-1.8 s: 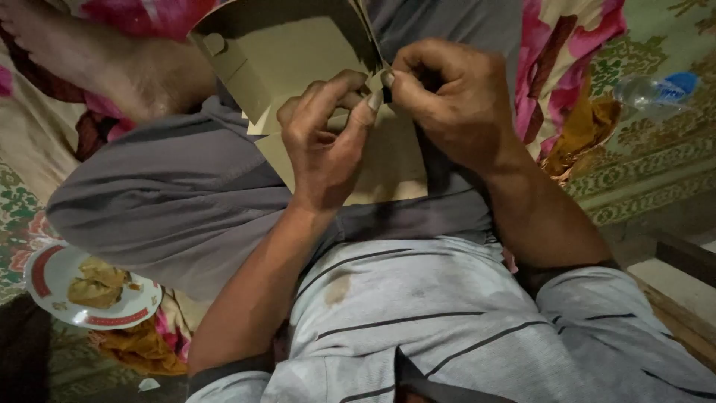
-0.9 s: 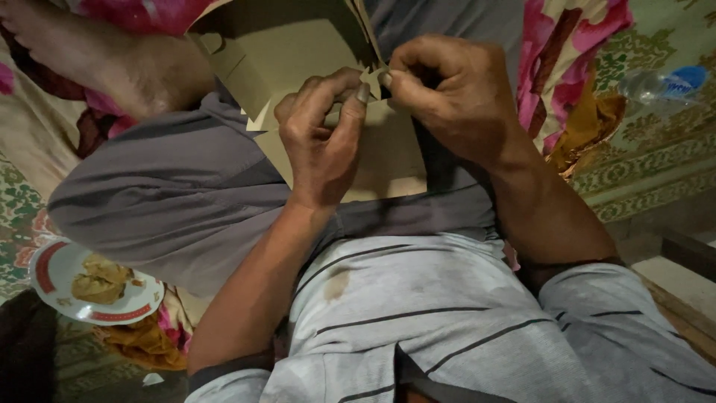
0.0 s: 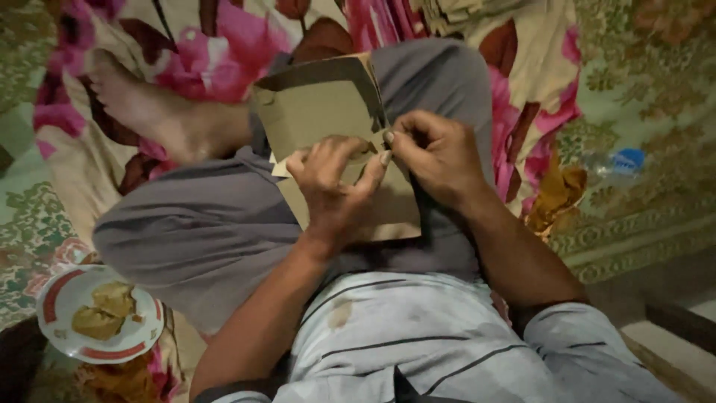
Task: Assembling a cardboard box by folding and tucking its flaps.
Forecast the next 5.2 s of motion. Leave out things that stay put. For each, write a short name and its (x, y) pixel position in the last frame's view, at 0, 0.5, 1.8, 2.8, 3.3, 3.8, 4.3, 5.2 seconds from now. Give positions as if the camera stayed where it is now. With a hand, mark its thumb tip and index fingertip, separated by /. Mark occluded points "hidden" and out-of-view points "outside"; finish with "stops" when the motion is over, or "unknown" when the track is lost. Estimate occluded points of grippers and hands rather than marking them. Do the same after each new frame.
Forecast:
brown cardboard box with hinged lid: (341, 146) (315, 141) (296, 123) (274, 142) (272, 145) (276, 151) (279, 143) (285, 150)
left hand: (387, 154)/(371, 145) (322, 124)/(329, 124) (293, 129)/(302, 131) (280, 133)/(286, 127) (285, 136)/(286, 131) (277, 136)/(280, 127) (285, 133)/(285, 127) (254, 152)/(280, 142)
right hand: (394, 130)/(396, 138) (341, 103)/(347, 108) (313, 90)/(321, 99) (295, 114)/(307, 112) (301, 113)/(290, 113) (293, 107)/(292, 118) (288, 104)/(289, 67) (286, 126)/(273, 61)

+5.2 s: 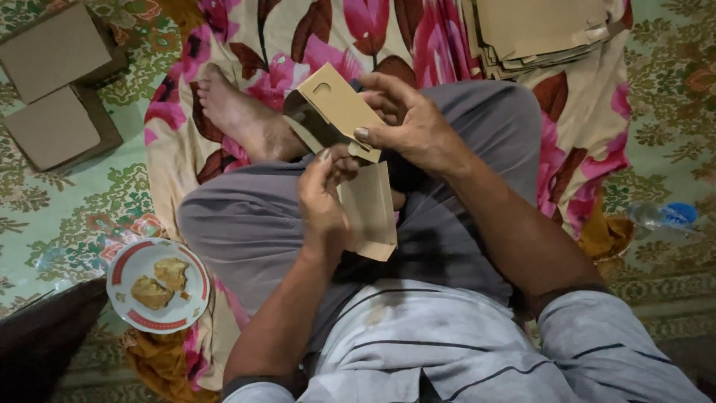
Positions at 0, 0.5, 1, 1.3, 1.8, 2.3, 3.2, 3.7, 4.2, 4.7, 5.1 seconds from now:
brown cardboard box with hinged lid: (352, 157) (351, 158) (350, 160) (351, 163) (351, 163) (351, 166) (362, 164) (374, 155) (373, 153) (356, 154) (352, 150)
left hand: (326, 156)/(348, 151) (355, 159)/(356, 150) (354, 162)/(354, 146) (354, 163)/(357, 149) (354, 160)/(360, 156) (351, 153)/(355, 143) (365, 138)/(373, 133) (318, 123)/(290, 91) (288, 119)/(292, 110) (259, 118)/(278, 109) (266, 121)/(282, 111)
right hand: (360, 135)/(357, 82) (358, 134)/(362, 84) (358, 133)/(358, 87) (357, 137)/(355, 96) (361, 140)/(357, 132) (362, 174)/(357, 142) (388, 157)/(378, 126) (397, 139)/(385, 110) (395, 128)/(383, 98) (386, 130)/(376, 116) (396, 92)/(388, 96)

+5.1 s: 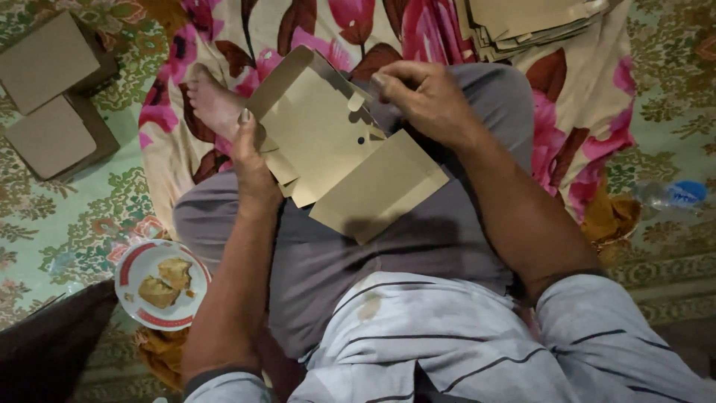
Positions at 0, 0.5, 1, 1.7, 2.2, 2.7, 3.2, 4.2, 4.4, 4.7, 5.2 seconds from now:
brown cardboard box with hinged lid: (339, 143) (338, 140) (334, 142) (335, 142) (326, 130) (320, 141) (302, 150) (355, 149) (356, 150) (351, 154) (346, 152)
left hand: (251, 118)/(266, 107) (246, 123)/(261, 101) (238, 131)/(259, 109) (251, 129)/(268, 137) (241, 142)/(247, 147) (266, 189)/(230, 133) (255, 172)/(241, 142) (272, 165)/(293, 159) (274, 162)/(292, 152) (275, 159)/(285, 150) (274, 159)/(275, 145)
right hand: (378, 81)/(371, 86) (370, 85)/(366, 95) (374, 87)/(374, 99) (385, 90)/(378, 89) (396, 116)/(397, 115) (379, 95)/(389, 107) (345, 113)/(356, 121) (392, 79)/(404, 92) (385, 82)/(392, 91) (371, 97)/(362, 89) (376, 88)/(367, 88)

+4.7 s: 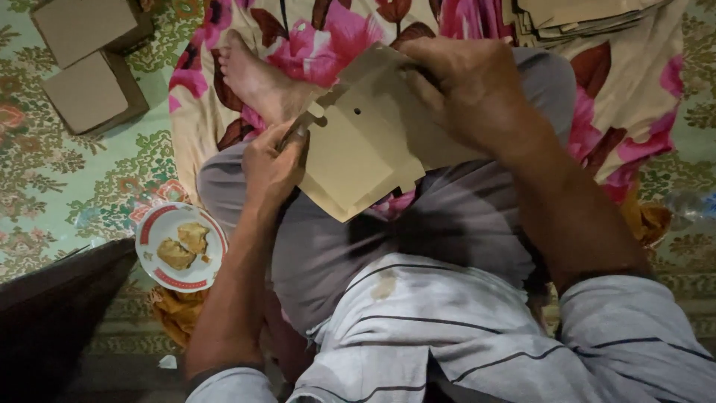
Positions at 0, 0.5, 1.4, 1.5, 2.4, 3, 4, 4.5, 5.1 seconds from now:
left hand: (303, 128)/(312, 121) (302, 128)/(303, 115) (300, 124)/(309, 124) (301, 126)/(304, 121) (301, 125)/(302, 119) (300, 124)/(307, 136) (299, 123)/(307, 122) stops
right hand: (408, 69)/(401, 59) (414, 60)/(406, 59) (337, 86)/(332, 84) (327, 82)/(332, 87) (345, 88)/(345, 80) (342, 92)/(339, 85) (349, 89)/(354, 96) (346, 96)/(335, 92) (338, 101)/(308, 86)

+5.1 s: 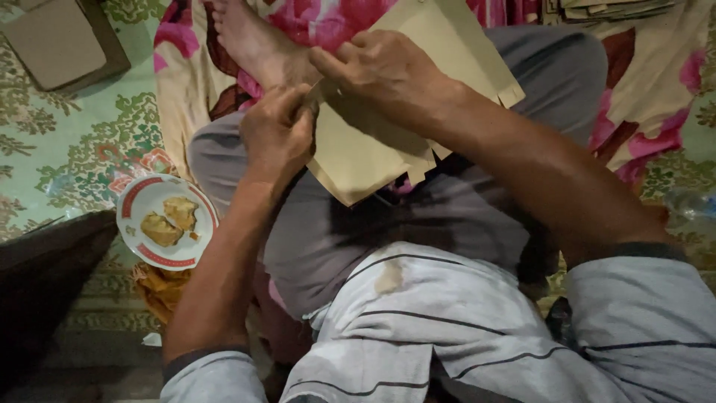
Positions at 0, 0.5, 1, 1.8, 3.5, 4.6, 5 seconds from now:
brown cardboard box with hinged lid: (405, 101) (407, 89) (412, 91) (408, 103) (384, 106) (366, 131) (365, 130)
left hand: (307, 102)/(316, 96) (315, 91)/(306, 97) (331, 91)/(314, 100) (319, 92)/(322, 102) (316, 102)/(318, 91) (302, 93)/(314, 73) (298, 87)/(310, 59)
right hand: (350, 72)/(319, 53) (348, 65)/(314, 45) (348, 59)/(325, 48) (349, 86)/(314, 52) (406, 36)/(411, 28) (367, 166)/(364, 170) (408, 123)/(406, 115)

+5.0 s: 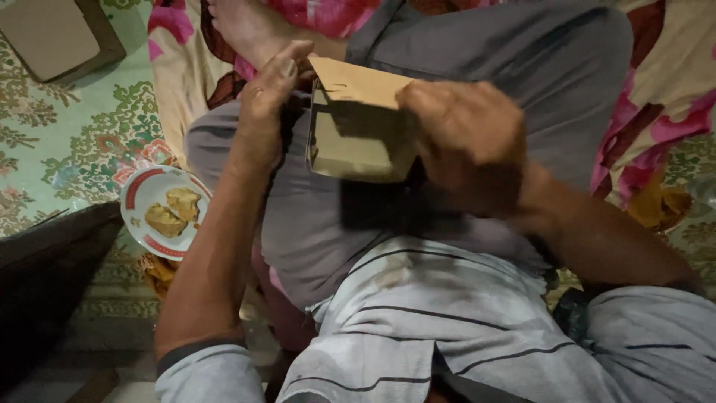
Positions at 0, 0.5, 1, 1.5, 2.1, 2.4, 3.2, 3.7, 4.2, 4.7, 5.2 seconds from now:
brown cardboard box with hinged lid: (362, 119) (366, 123) (364, 123) (369, 129) (386, 134) (378, 136) (370, 131) (381, 140) (389, 142) stops
left hand: (292, 73)/(305, 42) (290, 58)/(311, 75) (295, 54)/(307, 50) (320, 69)/(336, 65) (331, 81)/(339, 73) (329, 76)/(342, 76) (315, 77)/(344, 69) (339, 86)/(347, 75) (339, 88)/(354, 85) (344, 86)/(356, 84) (338, 84)/(356, 87)
right hand: (407, 112)/(405, 104) (440, 91)/(408, 67) (442, 92)/(407, 74) (439, 92)/(409, 77) (372, 161)/(365, 153) (358, 181)/(350, 172) (384, 134)/(379, 115) (383, 150)/(372, 144) (357, 219)/(357, 182) (376, 213)/(384, 148) (338, 161)/(349, 161)

